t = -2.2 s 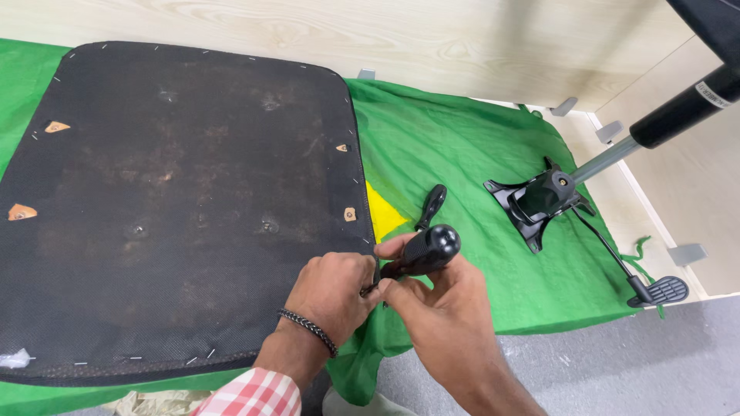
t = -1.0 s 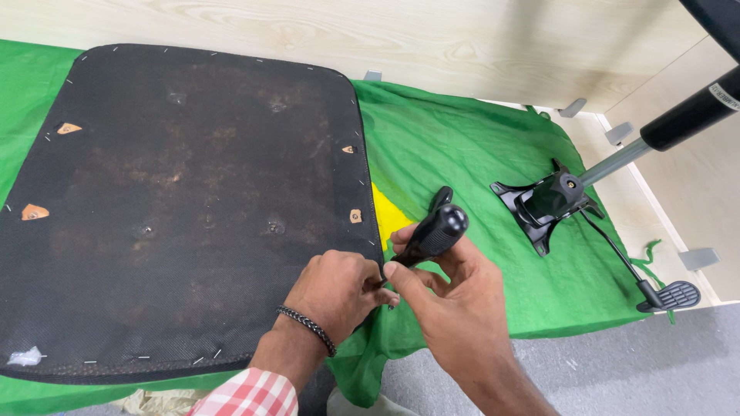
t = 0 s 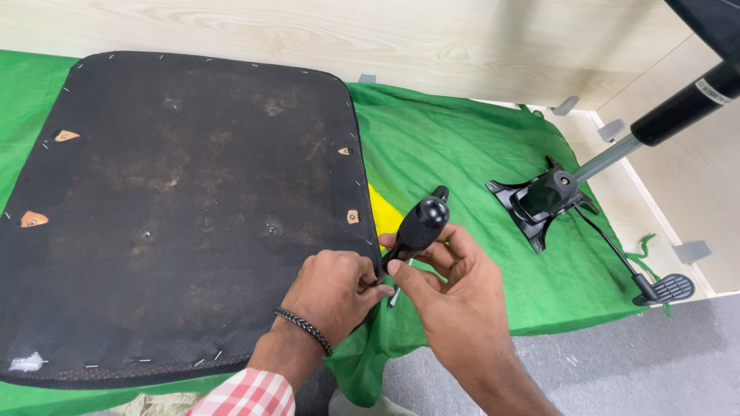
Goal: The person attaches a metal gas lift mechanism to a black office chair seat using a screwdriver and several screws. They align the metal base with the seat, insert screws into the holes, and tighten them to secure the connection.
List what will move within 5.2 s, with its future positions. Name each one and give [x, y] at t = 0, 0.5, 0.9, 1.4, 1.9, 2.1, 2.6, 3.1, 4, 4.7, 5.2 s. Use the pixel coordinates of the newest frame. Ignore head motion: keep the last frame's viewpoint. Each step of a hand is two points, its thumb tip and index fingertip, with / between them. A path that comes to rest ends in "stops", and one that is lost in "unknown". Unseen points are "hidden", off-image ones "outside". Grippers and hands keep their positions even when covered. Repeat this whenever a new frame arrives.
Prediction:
large black-handled screwdriver: [412, 237] [416, 234] [421, 236] [417, 230] [413, 230] [413, 228] [416, 233] [432, 250] [421, 236] [423, 236] [431, 233]
left hand: [386, 292]/[365, 289] [391, 286]/[375, 287] [391, 289]/[376, 288] [390, 280]/[387, 272] [388, 280]/[385, 275] [392, 284]/[379, 276] [392, 285]/[386, 273] [389, 292]/[379, 280] [383, 282]/[386, 277] [325, 256]/[336, 244] [331, 276]/[337, 238]
right hand: [395, 266]/[403, 234] [395, 264]/[407, 232] [393, 260]/[403, 224] [403, 254]/[402, 225] [395, 259]/[407, 218] [397, 253]/[400, 223] [398, 262]/[407, 226] [392, 260]/[397, 247] [393, 262]/[400, 230] [394, 257]/[406, 225] [403, 244]/[412, 223]

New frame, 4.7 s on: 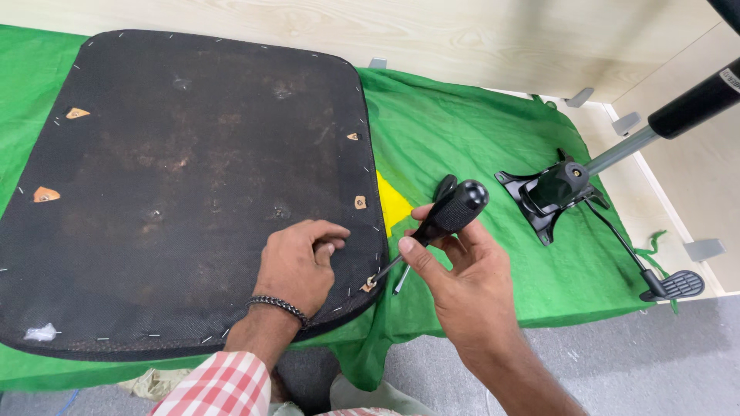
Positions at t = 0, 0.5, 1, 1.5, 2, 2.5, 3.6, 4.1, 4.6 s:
large black-handled screwdriver: [432, 228] [440, 225] [432, 220] [426, 220] [436, 219] [436, 229] [443, 231] stops
left hand: [332, 245]/[344, 233] [338, 265]/[344, 227] [344, 269]/[344, 224] [344, 269]/[344, 224] [344, 270]/[344, 224] [345, 271]/[344, 223] [349, 280]/[342, 223] stops
right hand: [402, 249]/[416, 216] [412, 236]/[422, 214] [415, 240]/[425, 203] [404, 240]/[417, 211] [421, 239]/[424, 205] [406, 245]/[423, 219] [412, 237]/[425, 222] [425, 244]/[434, 210] [423, 246]/[433, 217]

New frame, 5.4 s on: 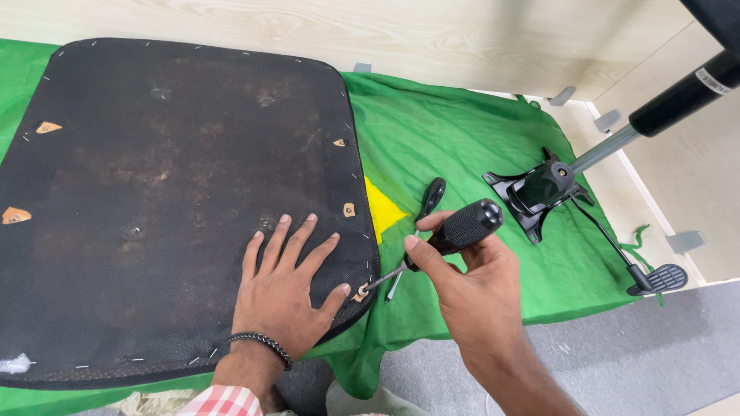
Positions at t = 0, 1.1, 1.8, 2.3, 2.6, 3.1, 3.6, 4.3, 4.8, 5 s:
left hand: [344, 290]/[336, 230] [344, 290]/[337, 231] [345, 290]/[336, 231] [345, 290]/[337, 231] [346, 290]/[338, 230] [364, 307]/[367, 282] [369, 302]/[364, 284] [376, 307]/[359, 286] [369, 293]/[368, 282] [370, 296]/[367, 282]
right hand: [410, 248]/[421, 231] [420, 253]/[426, 219] [415, 247]/[431, 217] [421, 246]/[440, 213] [418, 243]/[445, 220] [411, 255]/[424, 221] [423, 262]/[438, 235] [417, 254]/[427, 219] [408, 260]/[412, 214] [401, 254]/[410, 219]

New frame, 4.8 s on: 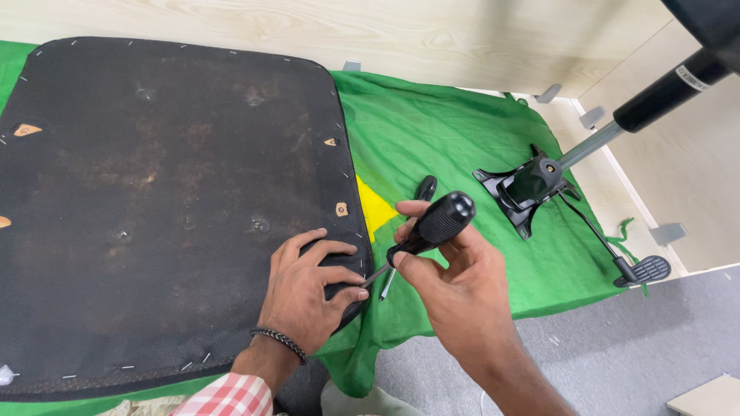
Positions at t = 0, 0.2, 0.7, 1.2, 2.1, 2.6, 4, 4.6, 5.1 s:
large black-handled screwdriver: [422, 236] [424, 238] [431, 247] [451, 242] [433, 249] [404, 256] [373, 263] [275, 246] [229, 241]
metal screw: [360, 288] [361, 286] [361, 289] [358, 287] [359, 275] [362, 267] [357, 264] [45, 255] outside
left hand: [363, 296]/[362, 285] [364, 298]/[360, 285] [365, 305]/[365, 286] [371, 306]/[348, 292] [366, 293]/[345, 288] [361, 277]/[359, 261] [313, 260]/[308, 257] [104, 255]/[102, 256] outside
right hand: [401, 261]/[403, 215] [394, 255]/[402, 221] [416, 264]/[419, 229] [431, 255]/[444, 222] [414, 269]/[413, 251] [394, 272]/[392, 259] [355, 271]/[351, 236] [275, 266]/[263, 217] [217, 260]/[218, 214]

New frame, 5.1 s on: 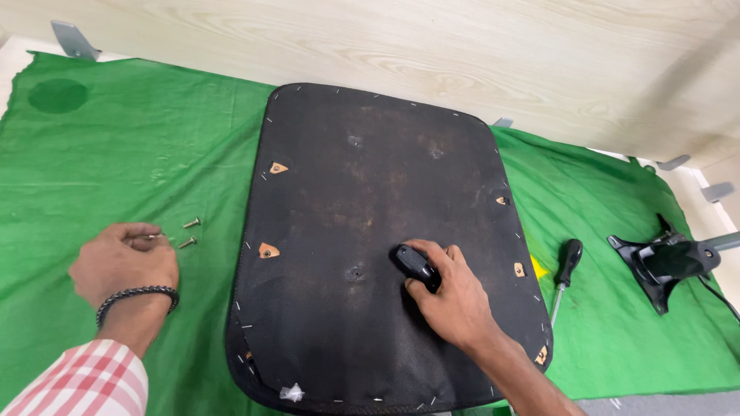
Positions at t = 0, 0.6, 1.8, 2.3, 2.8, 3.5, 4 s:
black office chair seat: [387, 237] [390, 248] [373, 248] [369, 254] [364, 252] [373, 246] [378, 247]
large black-handled screwdriver: [420, 269] [427, 278] [558, 266] [552, 241] [586, 292] [602, 311] [601, 324]
left hand: [156, 243]/[154, 236] [270, 215]/[243, 213] [278, 210]/[253, 242] [264, 264]/[274, 271] [260, 287]/[267, 291] [260, 287]/[267, 284] [265, 276]/[271, 279]
right hand: [411, 284]/[409, 244] [414, 288]/[429, 246] [529, 265]/[534, 268] [524, 240]/[524, 242] [553, 271]/[566, 311] [584, 261]/[557, 287] [578, 277]/[549, 296]

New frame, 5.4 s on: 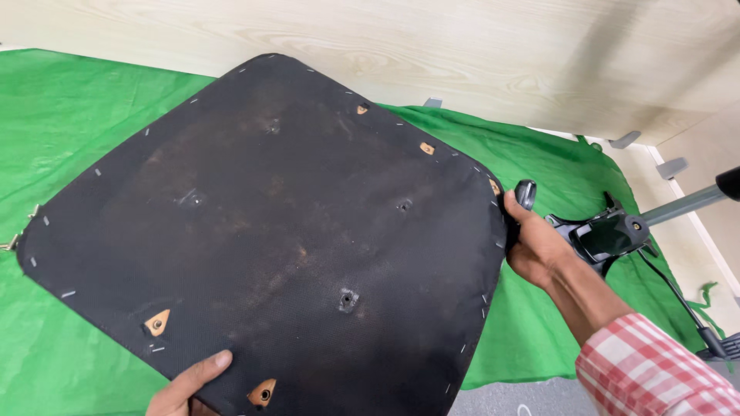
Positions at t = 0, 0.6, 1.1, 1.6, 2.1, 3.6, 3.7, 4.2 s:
black office chair seat: [287, 231] [267, 233] [284, 230] [290, 229] [284, 223] stops
large black-handled screwdriver: [520, 210] [475, 237] [477, 222] [467, 232] [402, 258] [347, 276] [345, 277] [340, 263]
left hand: [228, 348]/[234, 341] [276, 361]/[270, 357] [314, 350]/[291, 352] [283, 325]/[285, 365] [248, 240]/[230, 190] [308, 279]/[313, 241] [308, 279]/[312, 247] [304, 281]/[299, 230]
right hand: [508, 191]/[482, 200] [450, 223]/[444, 226] [455, 212]/[455, 214] [446, 226]/[469, 220] [377, 263]/[402, 226] [321, 291]/[331, 244] [322, 292]/[329, 245] [372, 283]/[374, 253]

